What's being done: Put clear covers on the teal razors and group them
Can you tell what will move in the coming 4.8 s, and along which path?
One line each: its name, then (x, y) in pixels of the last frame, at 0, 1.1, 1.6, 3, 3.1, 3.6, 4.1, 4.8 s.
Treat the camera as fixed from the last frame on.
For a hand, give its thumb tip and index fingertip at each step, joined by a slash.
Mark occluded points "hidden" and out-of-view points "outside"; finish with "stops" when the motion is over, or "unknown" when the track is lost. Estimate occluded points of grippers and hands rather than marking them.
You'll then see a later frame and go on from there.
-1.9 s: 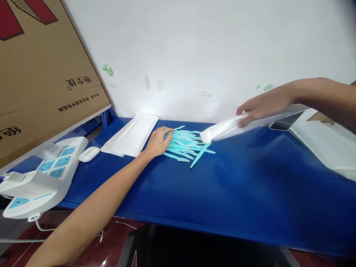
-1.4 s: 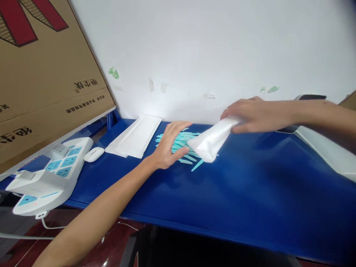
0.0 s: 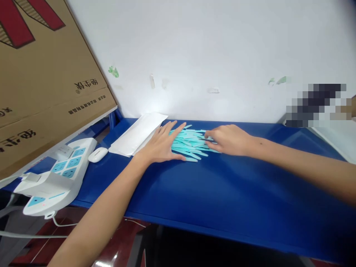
white plastic sleeve: hidden outside (284, 154) (296, 153) (285, 148) (216, 119) (244, 111) (253, 116)
left hand: (187, 160)/(185, 124) (178, 136)/(184, 129) (174, 134)/(177, 129) (171, 126)/(174, 125) (171, 126)/(174, 125) (165, 122)/(173, 126) (173, 129)/(176, 132) (174, 132)/(175, 131)
right hand: (208, 142)/(208, 141) (315, 157)/(311, 141) (299, 165)/(272, 137) (296, 161)/(276, 154) (283, 152)/(264, 146) (213, 123)/(208, 114) (234, 107)/(225, 98) (245, 119)/(235, 113)

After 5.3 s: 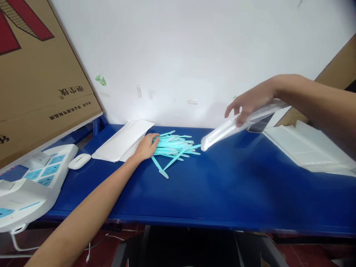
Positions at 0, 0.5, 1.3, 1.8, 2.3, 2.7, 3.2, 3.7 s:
white plastic sleeve: hidden hidden (127, 117) (124, 138) stops
pile of teal razors: (174, 147) (174, 147) (174, 147) (169, 148) (172, 149) (174, 148) (174, 148) (166, 148)
teal razor: (175, 159) (175, 159) (175, 159) (175, 159) (175, 159) (187, 161) (200, 162) (171, 147)
left hand: (159, 138)/(160, 135) (155, 133)/(159, 130) (123, 130)/(117, 119) (158, 161)/(160, 136) (165, 164)/(166, 139) (166, 162)/(165, 139) (164, 147)/(164, 134) (149, 132)/(154, 135)

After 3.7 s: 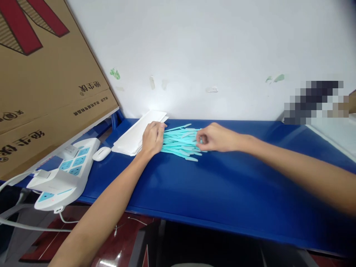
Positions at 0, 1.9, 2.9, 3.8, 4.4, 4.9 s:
white plastic sleeve: hidden (314, 146) (242, 129) (222, 129) (209, 122) (202, 118)
left hand: (163, 125)/(169, 127) (230, 220)/(251, 222) (170, 124)/(174, 122) (168, 125)/(175, 122) (168, 129)/(173, 131) (170, 132)/(172, 133)
right hand: (202, 146)/(202, 148) (321, 153)/(316, 147) (236, 133)/(227, 123) (219, 136)/(212, 132) (206, 130)/(207, 127) (192, 112)/(205, 117)

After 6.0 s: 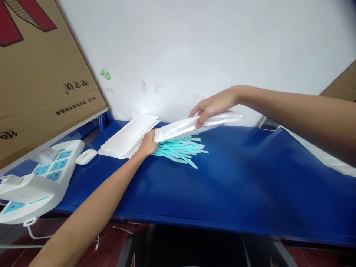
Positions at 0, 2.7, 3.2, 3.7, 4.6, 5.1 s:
white plastic sleeve: (197, 125) (285, 122) (128, 128) (131, 132) (122, 135) (122, 135)
white plastic sleeve: hidden hidden (332, 146) (290, 149) (273, 163) (264, 169)
left hand: (161, 135)/(165, 133) (226, 150)/(238, 123) (132, 135)/(119, 125) (148, 132)/(138, 120) (154, 126)/(150, 136) (172, 142)/(174, 136)
right hand: (196, 130)/(193, 128) (271, 136)/(247, 118) (336, 150)/(336, 148) (270, 158)/(267, 156) unknown

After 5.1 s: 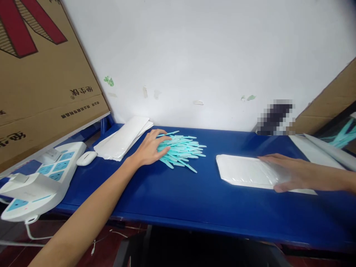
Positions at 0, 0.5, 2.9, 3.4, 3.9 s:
white plastic sleeve: (259, 173) (257, 165) (198, 128) (210, 126) (222, 125)
left hand: (169, 146)/(171, 140) (166, 142)/(168, 143) (151, 131)/(162, 136) (163, 139)/(166, 139) (163, 137)/(166, 139)
right hand: (273, 184)/(256, 159) (269, 171)/(259, 156) (200, 121)/(203, 124) unknown

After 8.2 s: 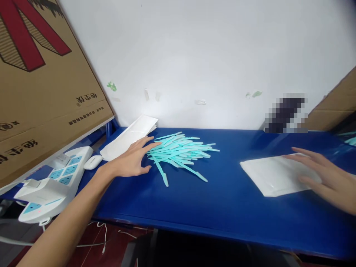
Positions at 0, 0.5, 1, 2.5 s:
white plastic sleeve: hidden hidden (330, 166) (276, 147)
left hand: (152, 165)/(161, 143) (166, 165)/(174, 144) (167, 136)/(169, 142) (273, 157)/(267, 132)

